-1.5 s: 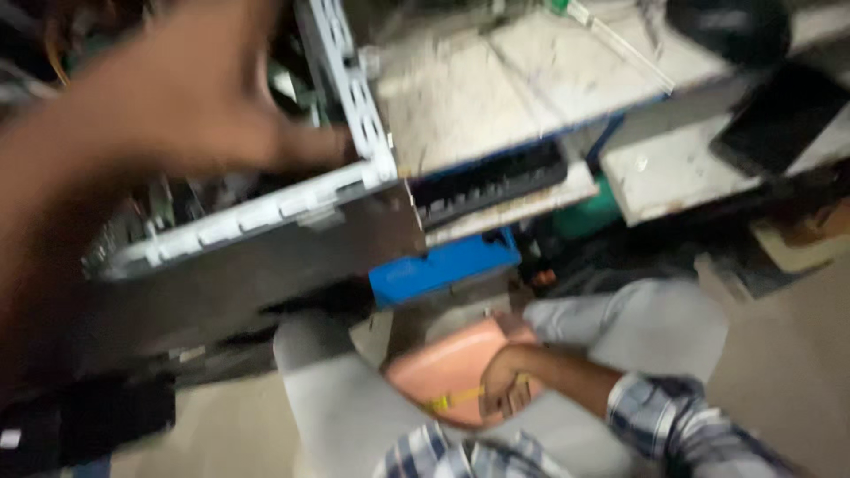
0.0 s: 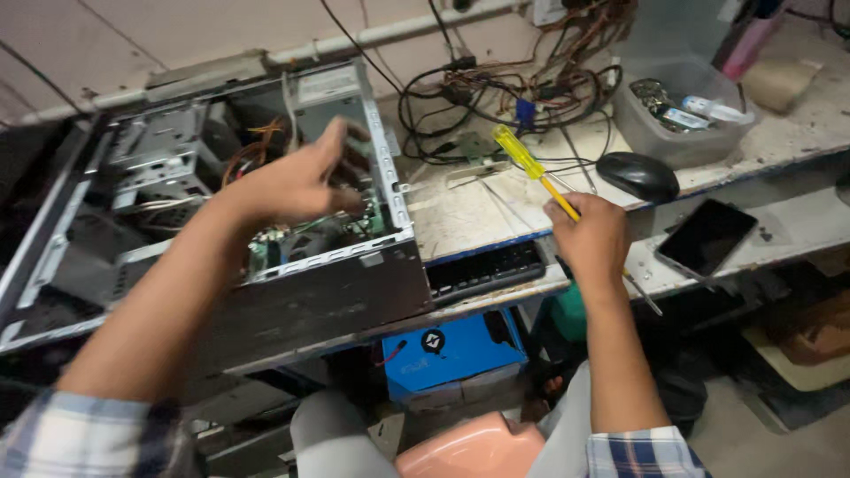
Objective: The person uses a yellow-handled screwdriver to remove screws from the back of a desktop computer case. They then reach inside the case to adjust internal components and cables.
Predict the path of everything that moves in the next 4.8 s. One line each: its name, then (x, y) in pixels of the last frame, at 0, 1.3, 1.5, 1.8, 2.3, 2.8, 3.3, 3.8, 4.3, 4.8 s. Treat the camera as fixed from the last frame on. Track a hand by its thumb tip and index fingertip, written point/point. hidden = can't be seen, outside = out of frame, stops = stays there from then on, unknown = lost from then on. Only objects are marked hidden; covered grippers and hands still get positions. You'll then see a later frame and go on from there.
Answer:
yellow-handled screwdriver: (563, 203) (680, 133) (661, 149) (661, 160) (655, 167) (654, 174) (641, 174) (641, 181) (636, 183) (599, 167)
left hand: (353, 205)/(355, 139) (390, 183)/(400, 162) (394, 183)/(400, 162) (395, 178)/(395, 163) (405, 183)/(403, 167) (409, 189)/(407, 174) (408, 181)/(410, 167) (407, 177)/(411, 163) (403, 174)/(401, 164) (408, 188)/(409, 171)
right hand: (547, 207)/(558, 203) (650, 122)/(649, 116) (618, 144)/(622, 135) (624, 156)/(629, 145) (611, 166)/(615, 154) (618, 171)/(621, 160) (610, 174)/(611, 161) (617, 179)/(621, 168) (612, 179)/(617, 171) (587, 164)/(583, 149)

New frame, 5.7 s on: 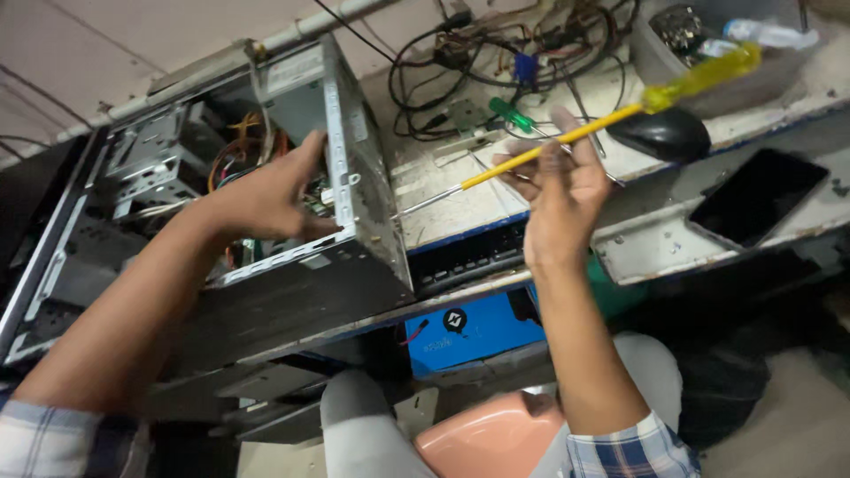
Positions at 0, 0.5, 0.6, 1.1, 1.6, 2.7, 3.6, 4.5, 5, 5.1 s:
yellow-handled screwdriver: (582, 131) (568, 140) (564, 142) (563, 146) (582, 146) (571, 150) (570, 152) (563, 154) (548, 150) (537, 148)
left hand: (337, 230)/(331, 130) (321, 229)/(304, 126) (317, 229)/(303, 125) (319, 230)/(303, 120) (326, 242)/(314, 114) (314, 214)/(348, 106) (347, 240)/(355, 107) (330, 228)/(344, 109) (354, 239)/(347, 101) (353, 237)/(344, 102)
right hand: (552, 141)/(556, 113) (536, 152)/(539, 123) (534, 154)/(535, 128) (532, 158)/(531, 134) (548, 159)/(548, 134) (547, 154)/(550, 139) (550, 156)/(552, 141) (543, 159)/(543, 144) (526, 163)/(524, 152) (517, 168)/(520, 148)

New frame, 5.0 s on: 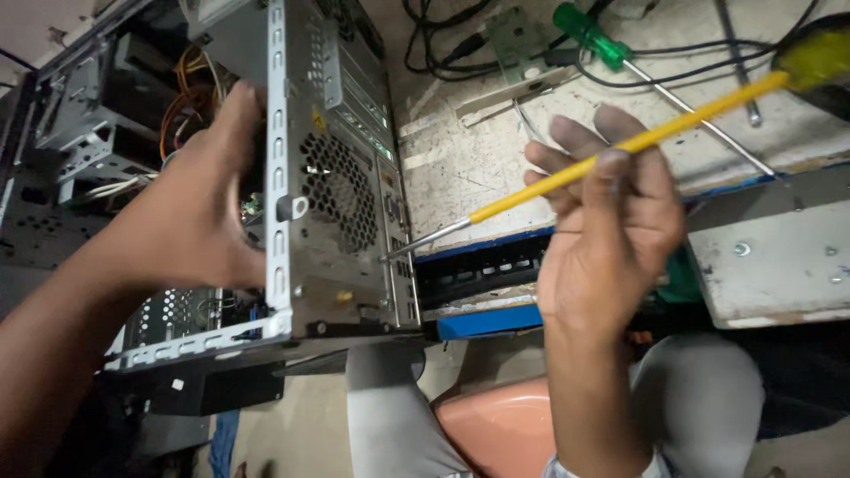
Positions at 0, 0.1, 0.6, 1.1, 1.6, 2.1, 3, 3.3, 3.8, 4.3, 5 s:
yellow-handled screwdriver: (651, 137) (630, 133) (623, 162) (638, 144) (622, 154) (614, 163) (605, 138) (591, 169) (613, 169) (632, 156) (633, 178)
left hand: (323, 291)/(286, 62) (319, 290)/(280, 65) (309, 269)/(254, 125) (296, 256)/(251, 137) (304, 256)/(250, 109) (297, 261)/(257, 142) (303, 256)/(260, 134) (299, 258)/(257, 138) (299, 259)/(257, 143) (300, 252)/(258, 142) (301, 256)/(262, 136)
right hand: (606, 163)/(602, 133) (588, 171)/(595, 126) (572, 171)/(573, 141) (568, 172)/(576, 150) (544, 183)/(558, 149) (527, 197)/(538, 159) (500, 200)/(563, 125) (540, 204)/(538, 142) (537, 194)/(533, 161) (523, 200)/(534, 161) (512, 223)/(522, 176)

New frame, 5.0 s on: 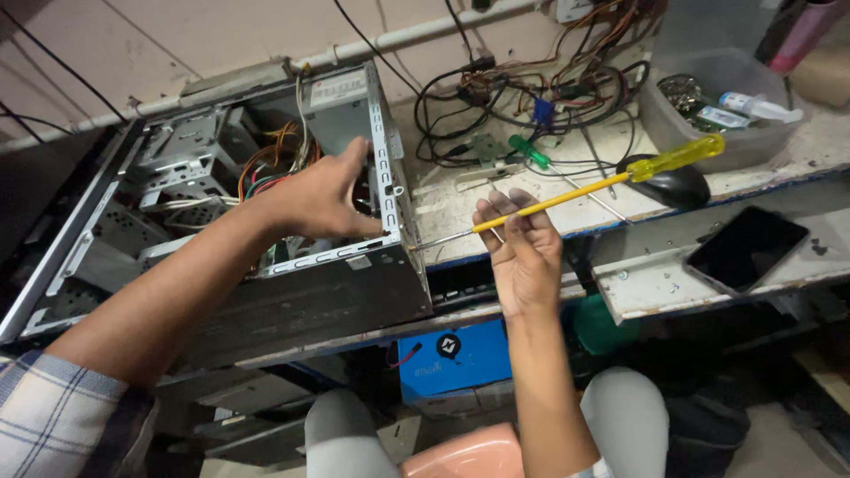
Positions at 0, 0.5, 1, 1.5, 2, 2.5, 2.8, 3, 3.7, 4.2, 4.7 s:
yellow-handled screwdriver: (568, 195) (567, 184) (560, 188) (558, 199) (611, 201) (708, 203) (666, 123) (681, 106) (686, 121) (670, 116) (692, 122)
left hand: (384, 229)/(367, 163) (384, 228)/(363, 160) (381, 230)/(363, 164) (383, 232)/(364, 162) (380, 232)/(358, 143) (375, 239)/(354, 149) (352, 218)/(338, 153) (343, 186)/(326, 147) (331, 195)/(314, 182) (335, 188)/(312, 183) (341, 189)/(324, 181)
right hand: (511, 218)/(514, 198) (503, 218)/(506, 196) (498, 220)/(502, 203) (496, 223)/(499, 204) (551, 207)/(556, 186) (613, 186)/(617, 182) (584, 134)/(578, 134) (598, 128)/(594, 133) (594, 141)/(592, 143) (585, 137)/(582, 139) (598, 139)/(591, 139)

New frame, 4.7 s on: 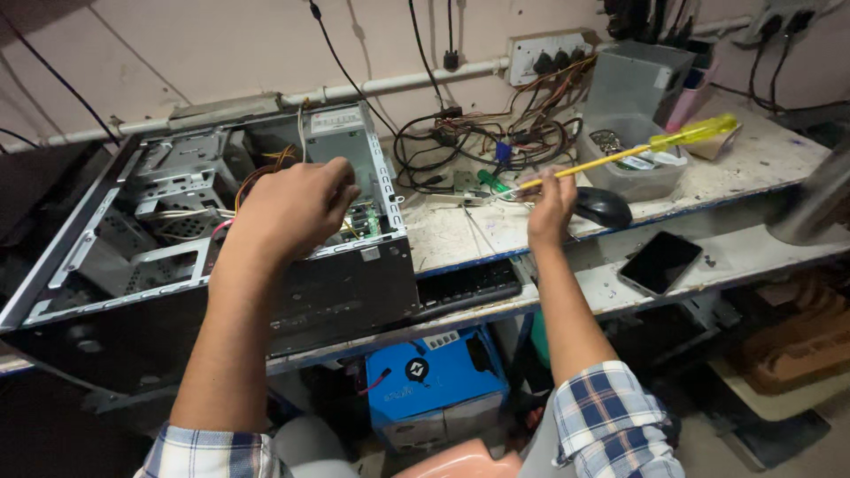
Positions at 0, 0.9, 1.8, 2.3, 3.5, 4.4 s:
yellow-handled screwdriver: (614, 158) (470, 172) (491, 189) (461, 204) (491, 158) (484, 156)
left hand: (355, 191)/(338, 186) (358, 189)/(344, 185) (373, 218)/(402, 188) (375, 226)/(397, 185) (391, 227)/(415, 205) (389, 231)/(409, 210)
right hand: (547, 170)/(542, 170) (469, 218)/(474, 206) (426, 220)/(460, 234) (419, 219)/(448, 230) (418, 218)/(450, 220) (431, 213)/(440, 209)

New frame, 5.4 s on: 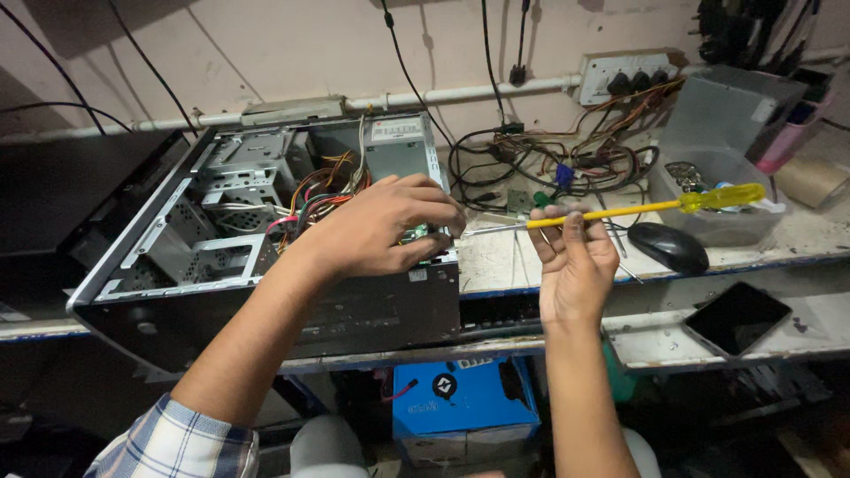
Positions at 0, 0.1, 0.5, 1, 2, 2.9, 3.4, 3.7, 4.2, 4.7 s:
left hand: (432, 247)/(458, 230) (433, 248)/(458, 230) (433, 247)/(460, 229) (439, 235)/(457, 224) (524, 240)/(494, 244) (514, 244)/(489, 244) (511, 243)/(485, 242) (512, 242)/(478, 244) (512, 239)/(477, 240) (425, 187)/(430, 154)
right hand: (576, 216)/(573, 211) (577, 215)/(573, 210) (575, 213)/(572, 210) (570, 208)/(569, 207) (596, 212)/(584, 189) (608, 205)/(608, 190) (593, 212)/(601, 197) (593, 211)/(598, 197) (598, 210)/(599, 205) (589, 211)/(590, 212)

